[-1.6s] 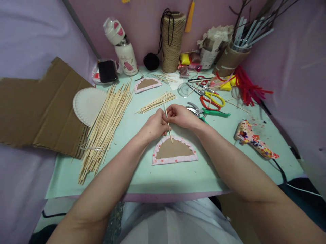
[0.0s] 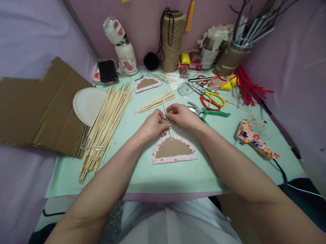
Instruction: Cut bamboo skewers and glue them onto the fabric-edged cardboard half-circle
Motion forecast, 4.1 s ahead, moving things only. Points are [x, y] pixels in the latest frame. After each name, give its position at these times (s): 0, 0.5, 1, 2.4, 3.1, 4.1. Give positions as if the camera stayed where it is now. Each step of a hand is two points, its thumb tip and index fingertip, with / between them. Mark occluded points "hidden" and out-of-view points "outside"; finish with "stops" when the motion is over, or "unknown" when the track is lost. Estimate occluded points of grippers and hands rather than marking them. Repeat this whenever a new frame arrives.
left hand: [171, 125]/[165, 119] [167, 119]/[162, 117] [162, 116]/[160, 117] [172, 131]/[163, 133] stops
right hand: [166, 115]/[166, 113] [169, 112]/[167, 112] [169, 111]/[168, 112] [165, 117]/[171, 123] stops

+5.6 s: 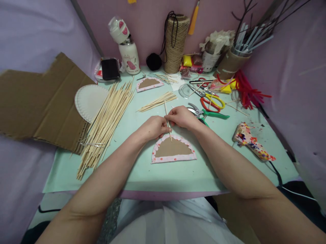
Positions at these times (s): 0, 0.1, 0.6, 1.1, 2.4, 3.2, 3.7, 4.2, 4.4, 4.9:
left hand: [171, 131]/[164, 133] [171, 130]/[164, 133] [172, 130]/[165, 132] [172, 130]/[164, 132] [171, 130]/[164, 133] [172, 130]/[164, 133] [167, 119]/[157, 127] [147, 106]/[146, 103] [147, 107]/[147, 104] [146, 106]/[147, 107]
right hand: [166, 117]/[170, 123] [166, 117]/[170, 123] [166, 117]/[170, 123] [166, 117]/[170, 123] [166, 118]/[170, 124] [166, 117]/[170, 123] [166, 112]/[172, 122] [180, 119]/[184, 117] [179, 161]/[177, 137] [176, 158]/[177, 136]

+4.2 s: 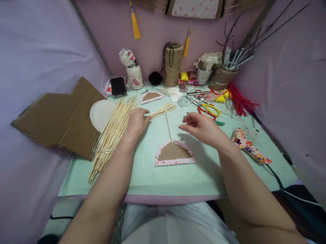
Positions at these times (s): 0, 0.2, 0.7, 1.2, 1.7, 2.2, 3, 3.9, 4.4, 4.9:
bamboo skewer: hidden hidden hidden hidden [126, 86] [152, 169] [155, 167] [132, 166] [131, 167] [128, 168]
floral hot glue gun: [248, 146] [248, 146] [248, 146] [248, 146] [248, 146] [248, 146] [248, 146] [245, 144] [248, 144] [218, 171]
left hand: [150, 116]/[150, 113] [150, 116]/[150, 114] [149, 116]/[150, 116] [143, 113]/[145, 114] [142, 110]/[140, 111] [167, 173]/[165, 174] [154, 186]/[161, 180] [135, 168]/[140, 165] [137, 166]/[141, 163] [134, 166]/[137, 164]
right hand: [179, 126]/[183, 125] [181, 165]/[178, 142] [178, 163]/[177, 142] [177, 163]/[177, 142] [176, 162]/[177, 140] [172, 187]/[170, 177] [184, 177]/[181, 181] [245, 148]/[251, 141] [241, 147]/[248, 143] [208, 183]/[209, 177]

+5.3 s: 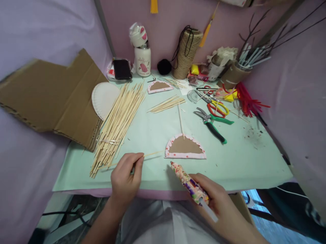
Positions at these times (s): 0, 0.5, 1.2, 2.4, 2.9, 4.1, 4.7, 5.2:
bamboo skewer: [131, 163] [130, 163] [127, 163] [151, 146] [166, 138] stops
floral hot glue gun: [191, 184] [184, 170] stops
left hand: [141, 159]/[144, 157] [139, 162]/[144, 159] [140, 163]/[143, 159] [156, 146]/[158, 143] [174, 145]/[167, 146] stops
right hand: [194, 193]/[186, 187] [190, 184]/[185, 181] [186, 180]/[186, 183] [186, 182]/[188, 186] [184, 181]/[181, 175] [184, 180]/[181, 177] [184, 179]/[180, 176] [185, 180]/[183, 179]

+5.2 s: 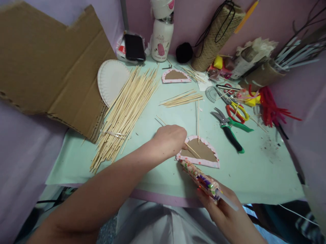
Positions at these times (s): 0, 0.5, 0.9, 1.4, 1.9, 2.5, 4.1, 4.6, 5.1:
bamboo skewer: [179, 138] [179, 137] [179, 137] [179, 137] [179, 137] [179, 137] [169, 140] [153, 157] [152, 156]
floral hot glue gun: [202, 180] [202, 181] [200, 179] [200, 178] [200, 178] [202, 179] hidden [282, 158] [272, 160]
left hand: [186, 147]/[177, 147] [185, 146]/[177, 147] [185, 146]/[178, 146] [186, 147]/[178, 146] [186, 147]/[178, 146] [185, 147]/[177, 146] [180, 141]/[178, 143] [160, 154]/[161, 158] [161, 154]/[160, 159]
right hand: [198, 190]/[194, 186] [199, 191]/[195, 190] [197, 190]/[191, 182] [196, 189]/[192, 186] [196, 190]/[195, 192] [198, 189]/[202, 198] unknown

